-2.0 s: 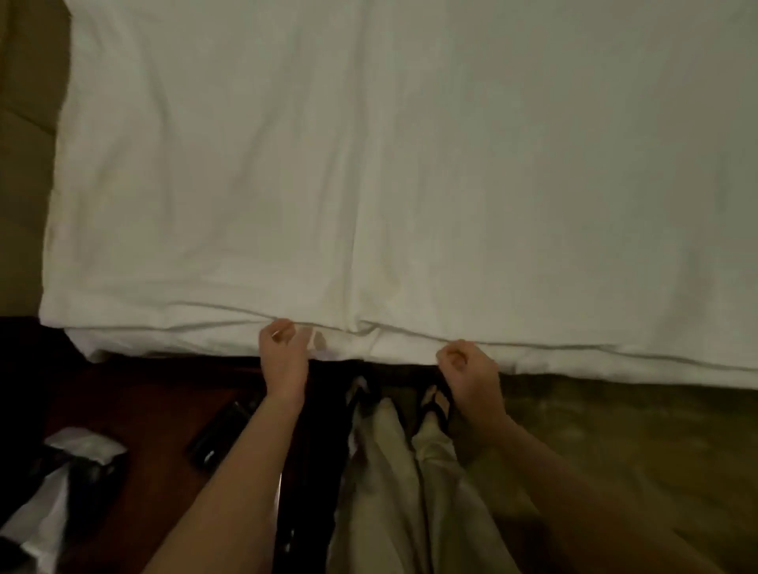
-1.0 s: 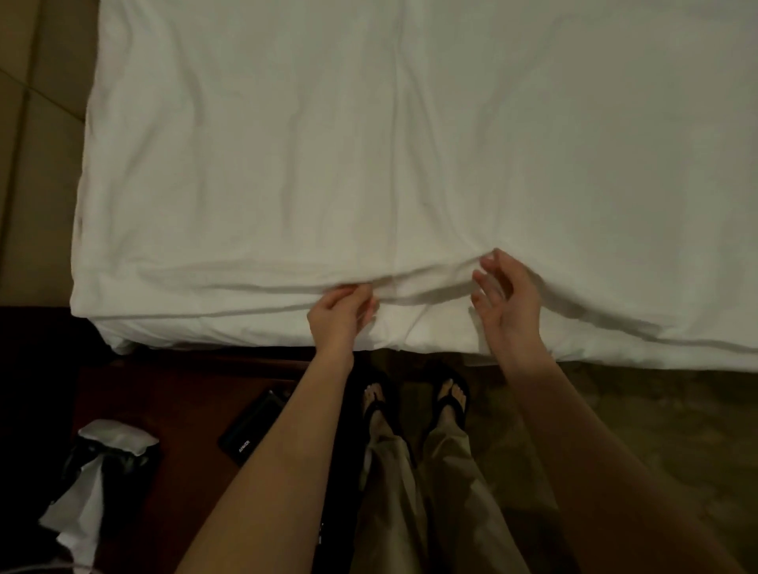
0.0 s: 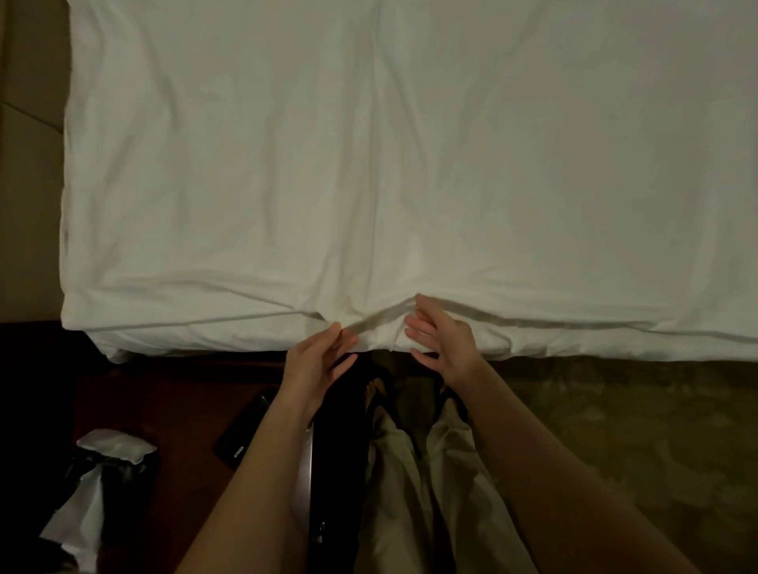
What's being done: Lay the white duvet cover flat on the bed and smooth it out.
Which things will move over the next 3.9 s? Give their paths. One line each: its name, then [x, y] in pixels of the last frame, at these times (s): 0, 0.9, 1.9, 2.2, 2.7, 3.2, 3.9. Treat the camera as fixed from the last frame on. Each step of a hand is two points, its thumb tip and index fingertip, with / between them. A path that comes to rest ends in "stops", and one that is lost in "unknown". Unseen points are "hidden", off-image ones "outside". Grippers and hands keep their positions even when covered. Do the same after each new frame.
white duvet cover: [415, 160] [440, 157] [602, 162] [614, 178] [438, 170] [345, 165] [299, 175]
left hand: [340, 326]/[348, 328] [272, 289]/[277, 292] [423, 299]/[423, 298] [438, 300]/[442, 299] [302, 277]/[308, 273] [179, 283]/[193, 288] [87, 308]/[82, 300]
right hand: [413, 298]/[410, 314] [520, 306]/[513, 320] [645, 305]/[633, 312] [598, 304]/[588, 308] [400, 289]/[404, 292] [309, 309]/[314, 303] [271, 320]/[266, 306]

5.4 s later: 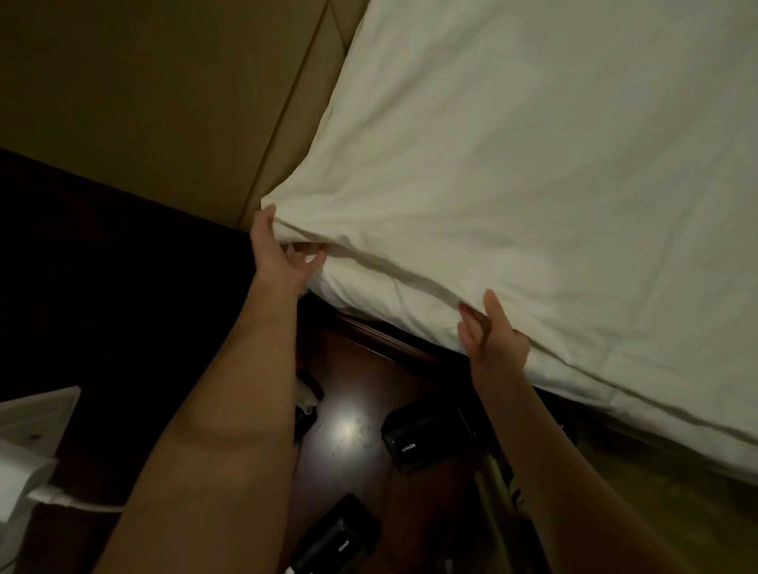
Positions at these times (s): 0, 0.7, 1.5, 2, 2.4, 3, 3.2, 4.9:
white duvet cover: [545, 183] [550, 195] [548, 197] [549, 197] [548, 198] [564, 206] [558, 205] [598, 187]
left hand: [282, 204]/[297, 207] [268, 223]/[279, 214] [292, 191]/[301, 190] [277, 207]/[281, 190] [262, 196]/[280, 177] [397, 238]/[403, 235] [315, 198]/[323, 195] [299, 248]/[290, 253]
right hand: [482, 296]/[477, 304] [435, 290]/[423, 286] [425, 294]/[418, 295] [437, 291]/[433, 296] [429, 294]/[425, 299] [423, 283]/[418, 282] [422, 296]/[416, 301] [466, 332]/[465, 337]

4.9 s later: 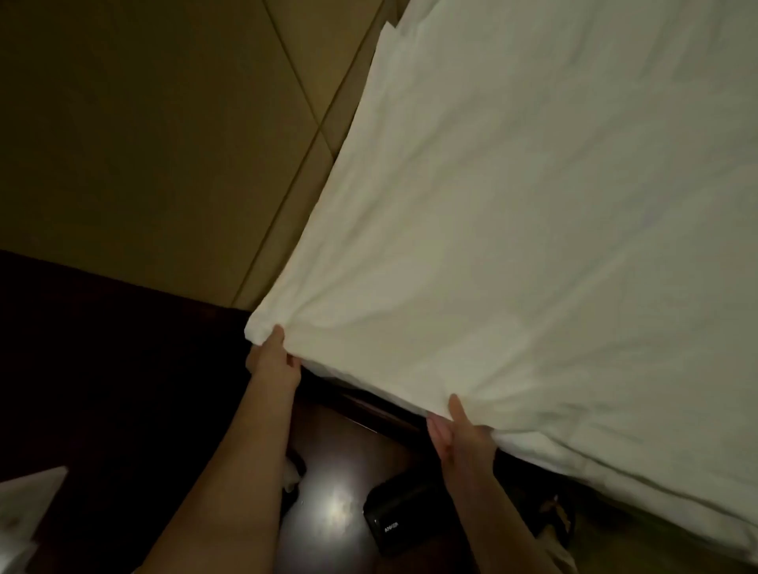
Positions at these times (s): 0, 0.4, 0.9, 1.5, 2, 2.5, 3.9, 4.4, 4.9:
white duvet cover: [545, 272] [546, 290] [543, 262] [493, 276] [506, 282] [542, 254] [621, 281] [634, 296] [643, 290]
left hand: [287, 325]/[279, 328] [289, 336]/[274, 336] [378, 239]/[354, 226] [388, 169]/[365, 154] [371, 192]/[350, 173] [328, 336]/[284, 334] [591, 436]/[584, 434] [639, 447]/[639, 457] [732, 482]/[704, 473]
right hand: [443, 402]/[441, 408] [396, 333]/[389, 346] [393, 192]/[390, 198] [406, 56]/[410, 60] [372, 108]/[372, 72] [417, 307]/[394, 277] [656, 513]/[641, 508] [744, 496]/[750, 476] outside

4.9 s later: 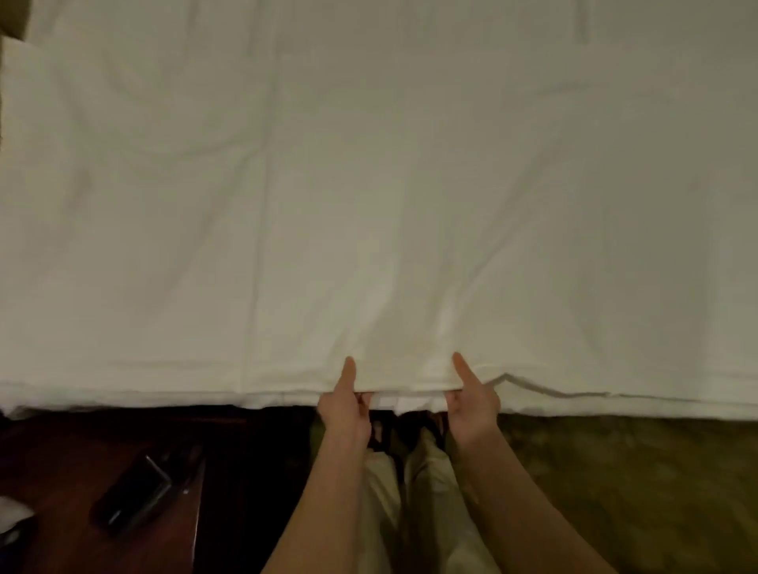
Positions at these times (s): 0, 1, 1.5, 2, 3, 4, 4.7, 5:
white duvet cover: [415, 225] [536, 227] [581, 220] [567, 218] stops
left hand: [356, 360]/[352, 360] [559, 379]/[556, 380] [736, 426]/[751, 439] outside outside outside outside outside
right hand: [446, 357]/[453, 360] [651, 351]/[644, 359] [753, 405]/outside outside outside unknown

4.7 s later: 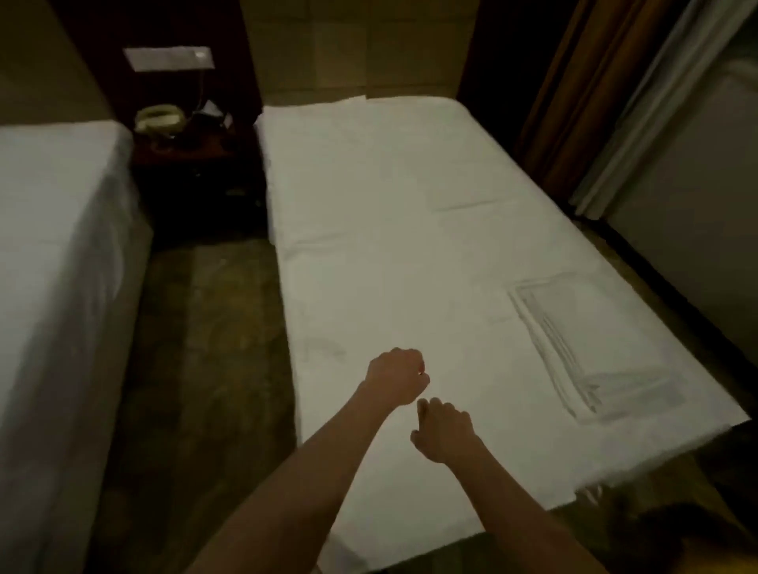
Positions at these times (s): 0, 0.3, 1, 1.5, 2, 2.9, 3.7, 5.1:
white duvet cover: [361, 249] [361, 249] [361, 249] [416, 376] [411, 381] [413, 333] [426, 359] [409, 323]
left hand: [424, 370]/[419, 364] [367, 445]/[361, 438] [344, 538]/[307, 525] [325, 570]/[316, 571] outside [419, 526]/[412, 523] [536, 496]/[518, 479] [568, 341]/[537, 351]
right hand: [412, 422]/[422, 406] [384, 387]/[389, 372] [394, 550]/[386, 523] [412, 549]/[406, 561] [416, 543]/[424, 545] [452, 561]/[452, 541] [545, 477]/[548, 482] [594, 333]/[592, 326]

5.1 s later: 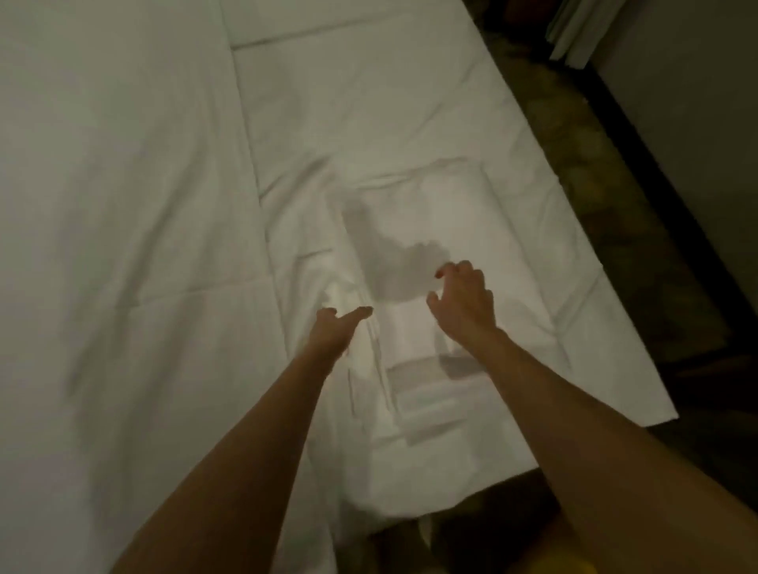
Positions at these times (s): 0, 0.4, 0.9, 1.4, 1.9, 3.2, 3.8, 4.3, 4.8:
stack of folded white linens: [444, 290] [444, 287] [445, 276] [162, 303] [101, 375] hidden hidden hidden hidden
left hand: [374, 306]/[340, 315] [392, 283]/[377, 297] [386, 298]/[362, 278] [80, 306]/[59, 281] [64, 456]/[19, 418] unknown
right hand: [430, 289]/[437, 272] [467, 248]/[514, 238] [470, 261]/[478, 265] [225, 278]/[233, 272] [173, 389]/[211, 364] outside unknown

